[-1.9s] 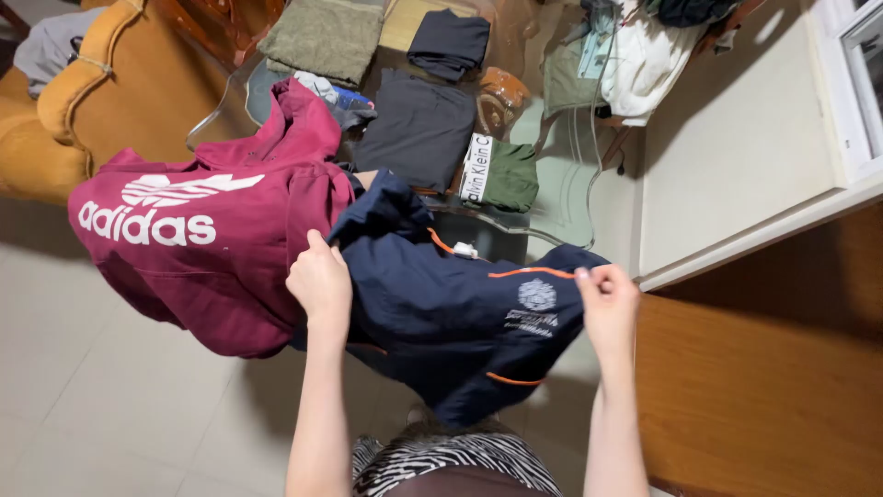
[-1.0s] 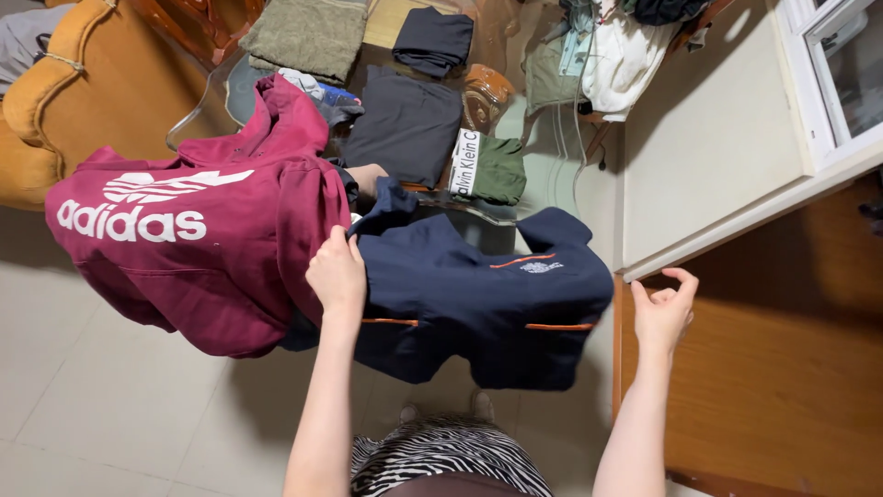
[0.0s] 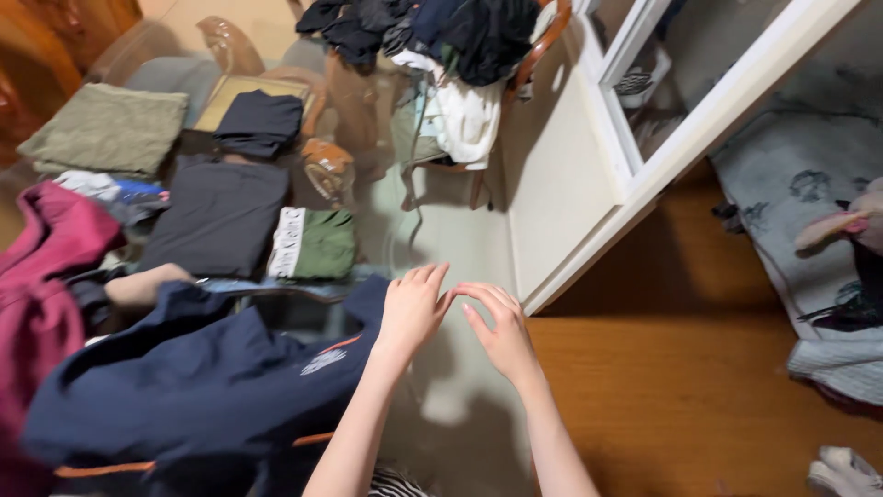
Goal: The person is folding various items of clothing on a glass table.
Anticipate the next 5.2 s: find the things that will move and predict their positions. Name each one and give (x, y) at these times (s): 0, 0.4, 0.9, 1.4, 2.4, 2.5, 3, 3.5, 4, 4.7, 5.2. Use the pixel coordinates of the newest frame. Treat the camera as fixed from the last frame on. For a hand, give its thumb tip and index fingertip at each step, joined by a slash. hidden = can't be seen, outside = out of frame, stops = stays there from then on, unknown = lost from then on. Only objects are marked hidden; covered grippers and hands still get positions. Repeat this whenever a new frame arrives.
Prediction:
black T-shirt: (490, 34) (490, 34) (490, 34) (490, 34) (510, 21) (520, 13) (538, 1) outside (504, 2) outside (331, 6)
navy pants with orange tag: (432, 21) (432, 21) (432, 21) (432, 21) (432, 21) (432, 21) (432, 21) (426, 35) (413, 83) (416, 72) (422, 8)
left hand: (453, 293)/(442, 267) (537, 194)/(536, 170) (545, 74)/(539, 33) (518, 30)/outside outside outside outside outside (424, 75)/(400, 66) (424, 72)/(397, 58) outside
right hand: (464, 306)/(460, 292) (562, 203)/(557, 190) (576, 61)/(575, 43) (527, 9)/outside outside outside outside outside outside outside outside

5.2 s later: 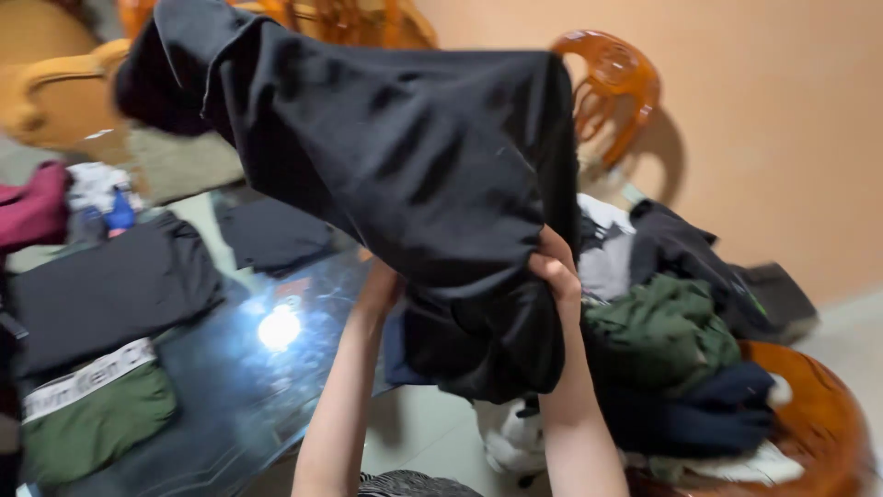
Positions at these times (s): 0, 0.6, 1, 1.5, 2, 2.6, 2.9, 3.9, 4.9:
black T-shirt: (414, 186) (273, 276) (258, 325) (169, 362) (211, 333) (234, 294) (163, 323) (224, 309) (366, 226)
black plastic hanger: hidden hidden (239, 281) (210, 263) (162, 234) (175, 222) (102, 261) (119, 275) (266, 313)
left hand: (408, 238)/(411, 221) (268, 246)/(227, 207) (168, 267)/(187, 275) (179, 263)/(185, 260) (156, 277)/(123, 253) (180, 234)/(170, 231) (91, 277)/(76, 284) (120, 293)/(130, 298) (242, 325)/(254, 334)
right hand: (535, 264)/(505, 209) (363, 318)/(338, 324) (340, 332)/(325, 327) (305, 283)/(304, 256) (279, 235)/(269, 223) (280, 202)/(264, 189) (295, 202)/(271, 171) (304, 218)/(307, 234) (379, 146)/(378, 148)

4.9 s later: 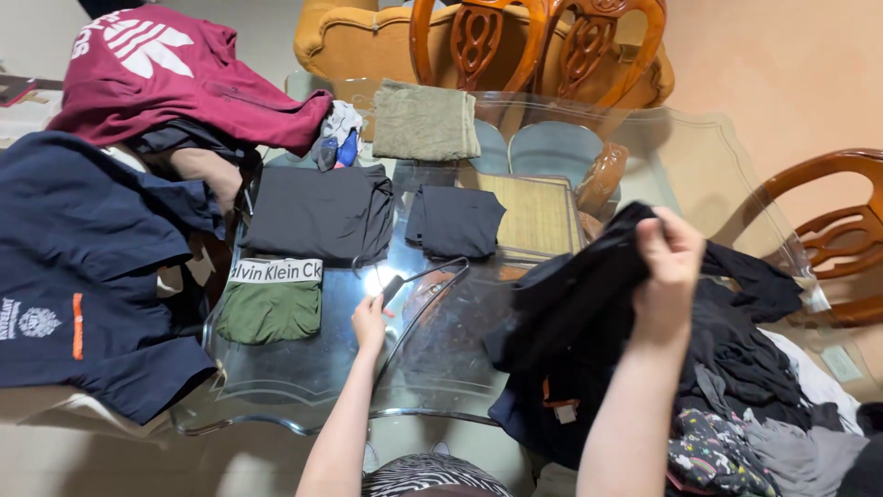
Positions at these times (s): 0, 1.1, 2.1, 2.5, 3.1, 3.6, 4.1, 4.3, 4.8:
black T-shirt: (579, 297) (503, 305) (487, 307) (487, 283) (498, 306) (456, 260) (460, 357) (421, 296) (451, 311)
black plastic hanger: (407, 297) (381, 351) stops
left hand: (381, 295)/(385, 307) (495, 248)/(509, 238) (437, 260)/(461, 253) (427, 275)/(445, 273) (424, 260)/(436, 245) (414, 275)/(406, 271) (450, 267)/(450, 277) (359, 209)/(369, 225) (409, 227)/(411, 223)
right hand: (648, 222)/(637, 220) (522, 271)/(543, 233) (515, 298)/(514, 291) (551, 269)/(527, 249) (580, 265)/(558, 260) (525, 273)/(519, 251) (479, 266)/(476, 277) (486, 282)/(503, 292) (501, 236)/(496, 197)

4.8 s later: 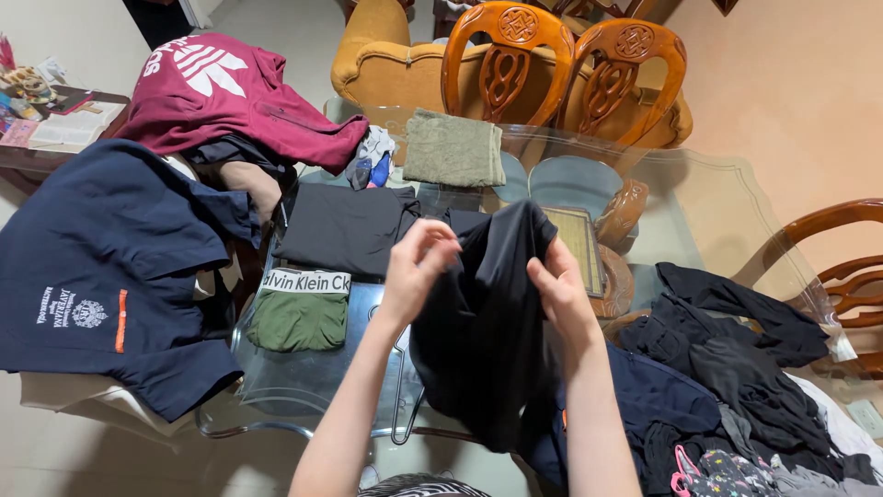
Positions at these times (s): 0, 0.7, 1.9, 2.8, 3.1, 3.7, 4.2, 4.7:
black T-shirt: (483, 324) (475, 318) (526, 276) (526, 292) (523, 298) (550, 272) (496, 301) (493, 299)
left hand: (450, 242)/(450, 239) (479, 307)/(486, 293) (458, 245)/(466, 259) (489, 279)/(476, 262) (473, 255)/(474, 250) (493, 294)/(486, 261) (508, 279)/(496, 296) (439, 216)/(445, 235)
right hand: (535, 257)/(530, 220) (516, 280)/(512, 252) (535, 264)/(541, 251) (494, 267)/(488, 244) (519, 298)/(516, 274) (488, 306)/(487, 268) (490, 328)/(493, 279) (541, 370)/(520, 331)

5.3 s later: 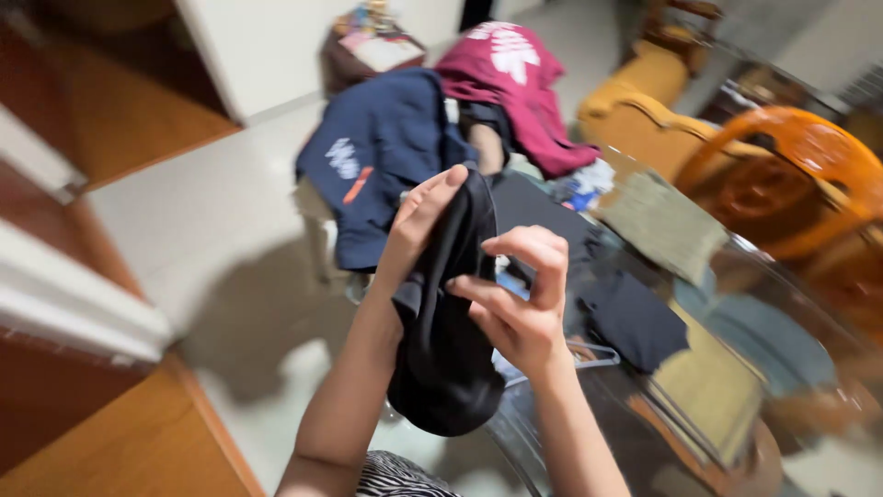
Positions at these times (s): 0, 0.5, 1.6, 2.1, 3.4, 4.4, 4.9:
black T-shirt: (444, 318) (324, 269) (217, 205) (229, 123) (436, 67) (474, 177) (487, 156)
left hand: (448, 173)/(460, 197) (194, 271)/(180, 247) (44, 183)/(32, 186) (21, 72)/(20, 59) outside (550, 104)/(575, 105) (529, 75)/(539, 89)
right hand: (460, 293)/(458, 270) (334, 127)/(345, 126) (188, 59)/(160, 31) (245, 17)/(243, 8) outside (526, 98)/(547, 108) (511, 41)/(515, 50)

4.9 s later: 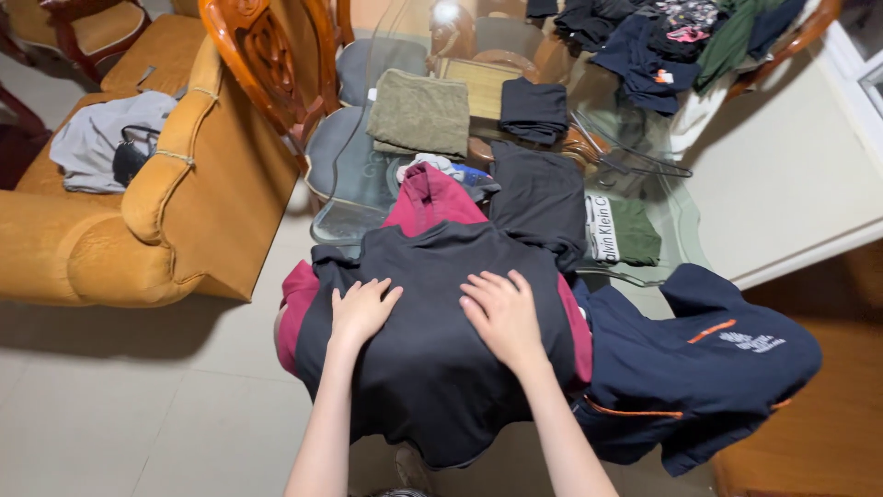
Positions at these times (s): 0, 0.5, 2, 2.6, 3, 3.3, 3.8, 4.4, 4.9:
black T-shirt: (435, 331) (372, 301) stops
black plastic hanger: (618, 155) (618, 155) (618, 155) (618, 155) (618, 155) (617, 138) (618, 101) (550, 91) (492, 100)
left hand: (399, 293)/(388, 280) (563, 331)/(549, 301) (861, 233)/(853, 213) (721, 185)/(691, 188) (647, 171)/(621, 183) (626, 163)/(619, 173) (627, 132)/(617, 130) (585, 104)/(572, 108) (549, 113)/(536, 117)
right hand: (467, 300)/(469, 288) (584, 358)/(592, 324) outside (826, 171)/(813, 152) (715, 175)/(696, 154) (691, 167)/(666, 152) (651, 84)/(643, 75) (592, 75)/(576, 73) (553, 94)/(534, 100)

